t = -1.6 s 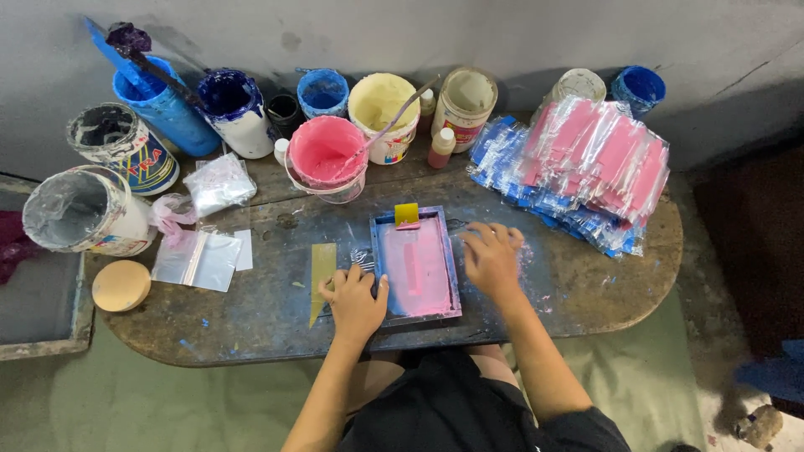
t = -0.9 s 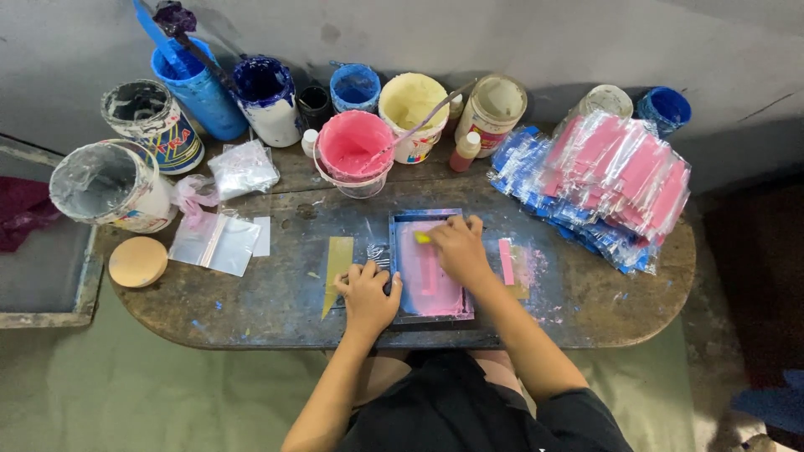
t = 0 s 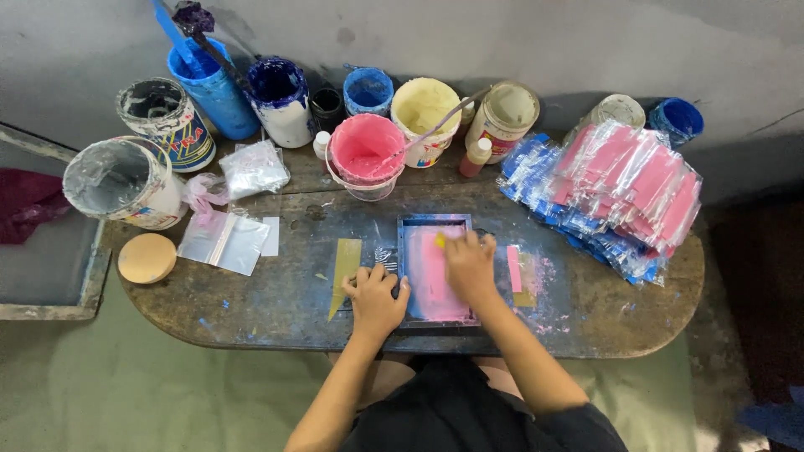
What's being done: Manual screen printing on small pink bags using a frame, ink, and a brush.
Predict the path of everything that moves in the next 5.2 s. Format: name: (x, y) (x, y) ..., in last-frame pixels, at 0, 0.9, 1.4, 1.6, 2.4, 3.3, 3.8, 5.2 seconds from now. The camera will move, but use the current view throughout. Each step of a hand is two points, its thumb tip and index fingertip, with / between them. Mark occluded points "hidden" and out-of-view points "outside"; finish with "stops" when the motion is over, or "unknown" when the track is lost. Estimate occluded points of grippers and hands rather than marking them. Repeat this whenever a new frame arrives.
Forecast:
small yellow squeegee: (441, 240) (428, 241) (436, 313) (440, 263) (437, 307) (432, 305) (444, 235) (435, 221)
right hand: (449, 248)/(447, 247) (442, 243)/(434, 241) (453, 309)/(441, 309) (457, 264)/(448, 263) (454, 310)/(443, 307) (449, 305)/(438, 302) (454, 234)/(449, 226) (438, 218)/(437, 209)

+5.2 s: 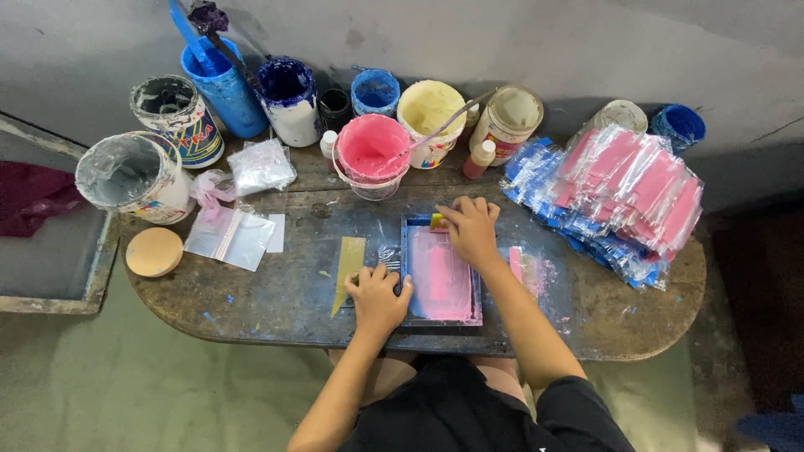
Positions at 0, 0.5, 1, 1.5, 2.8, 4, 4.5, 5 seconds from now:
small blue screen printing frame: (441, 270) (440, 270) (441, 270) (442, 269) (406, 270) (413, 268) stops
small yellow squeegee: (438, 222) (442, 224) (442, 224) (441, 221) (408, 223) (413, 222) (414, 222) (410, 248)
clear plastic strip with pink stripes: (513, 264) (513, 264) (517, 268) (508, 267) (477, 267) (473, 268) (484, 267) (484, 267)
left hand: (409, 279)/(398, 287) (412, 278)/(397, 286) (409, 277)/(398, 283) (407, 273)/(397, 282) (372, 277)/(363, 291) (380, 274)/(369, 284) (379, 278)/(370, 286) (380, 275)/(372, 278)
right hand: (442, 219)/(441, 211) (529, 251)/(524, 243) (538, 284)/(528, 277) (538, 288)/(526, 279) (549, 272)/(545, 269) (516, 277)/(508, 273) (431, 220)/(422, 208) (423, 253)/(413, 248)

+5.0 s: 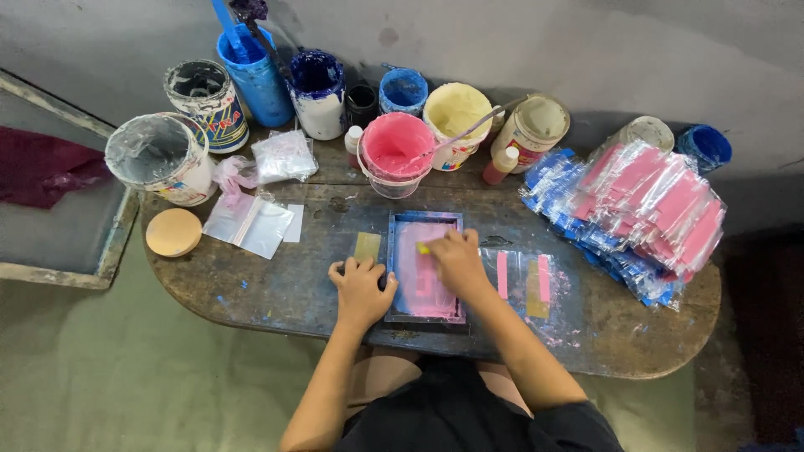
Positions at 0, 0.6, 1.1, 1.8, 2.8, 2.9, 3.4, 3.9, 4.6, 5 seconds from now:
small yellow squeegee: (423, 249) (435, 241) (434, 284) (415, 280) (416, 291) (422, 306) (431, 230) (426, 307) (422, 274) (438, 264)
right hand: (436, 255)/(427, 249) (445, 247)/(443, 243) (446, 294)/(441, 293) (424, 287)/(420, 281) (430, 293)/(421, 290) (432, 305)/(425, 302) (440, 237)/(434, 231) (439, 307)/(431, 303) (434, 278)/(426, 276) (449, 267)/(445, 266)

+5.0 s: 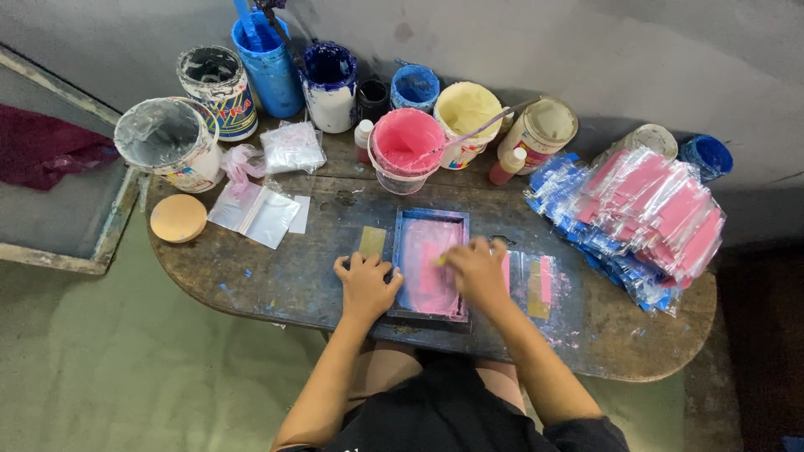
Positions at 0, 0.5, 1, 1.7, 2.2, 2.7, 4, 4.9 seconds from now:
small yellow squeegee: (441, 261) (443, 260) (425, 295) (420, 260) (435, 232) (422, 267) (432, 219) (434, 219)
right hand: (452, 264)/(448, 263) (459, 266)/(448, 261) (427, 301)/(427, 298) (427, 270)/(423, 263) (445, 237)/(441, 236) (440, 274)/(425, 267) (441, 213)/(440, 206) (565, 295)/(558, 287)

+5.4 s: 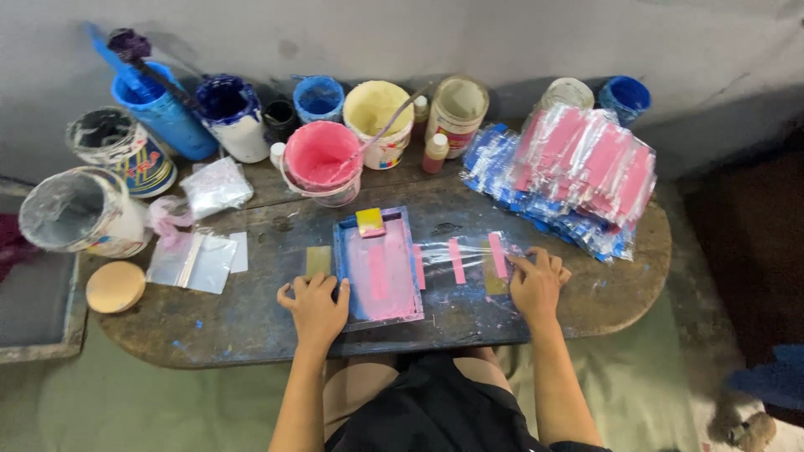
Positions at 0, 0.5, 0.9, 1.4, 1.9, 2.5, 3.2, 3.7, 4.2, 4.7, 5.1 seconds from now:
small blue screen printing frame: (378, 267) (353, 271) (306, 272) (290, 270) stops
small yellow squeegee: (369, 222) (344, 223) (297, 226) (287, 219) stops
clear plastic strip with pink stripes: (446, 262) (443, 262) (454, 262) (452, 261) (452, 261) (452, 261) (452, 258) (594, 209) (605, 179) (578, 156) (578, 156)
left hand: (344, 280)/(336, 285) (319, 285)/(312, 294) (270, 286)/(263, 295) (255, 282)/(244, 290) (364, 302)/(367, 295) (384, 292)/(383, 294) (398, 276)/(398, 273) (548, 187)/(558, 192) (560, 134)/(568, 139) (521, 185)/(526, 154) (433, 238)/(442, 210)
right hand: (520, 270)/(510, 263) (521, 269)/(512, 264) (532, 261)/(529, 259) (534, 260)/(531, 255) (503, 273)/(499, 269) (416, 327)/(405, 324) (456, 272)/(467, 247) (621, 236)/(639, 213) (641, 213)/(671, 194) (595, 267)/(611, 249) (456, 248)/(446, 227)

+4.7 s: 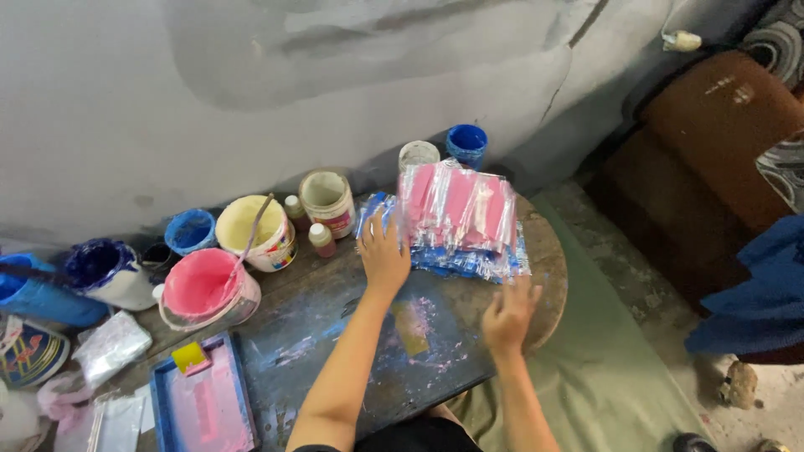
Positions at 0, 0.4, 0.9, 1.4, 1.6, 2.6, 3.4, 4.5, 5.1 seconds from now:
blank clear plastic strip: hidden hidden hidden (90, 431) (92, 433) outside (339, 340) (336, 352) (343, 389)
flat stack of clear plastic bags: (100, 427) (100, 427) (100, 427) (100, 427) (81, 435) (74, 427) (83, 444) outside outside
left hand: (402, 245)/(393, 218) (327, 328)/(324, 299) outside/(125, 447) outside/(117, 450) (124, 448)/(115, 448) (99, 451)/(86, 434) (110, 387)/(108, 384) (327, 407)/(336, 387) (273, 408)/(280, 401)
right hand: (498, 295)/(501, 275) (361, 326)/(345, 309) (186, 419)/(159, 417) (136, 425)/(120, 430) (137, 421)/(130, 425) outside (361, 365)/(364, 364) (360, 378)/(348, 339) (393, 357)/(390, 357)

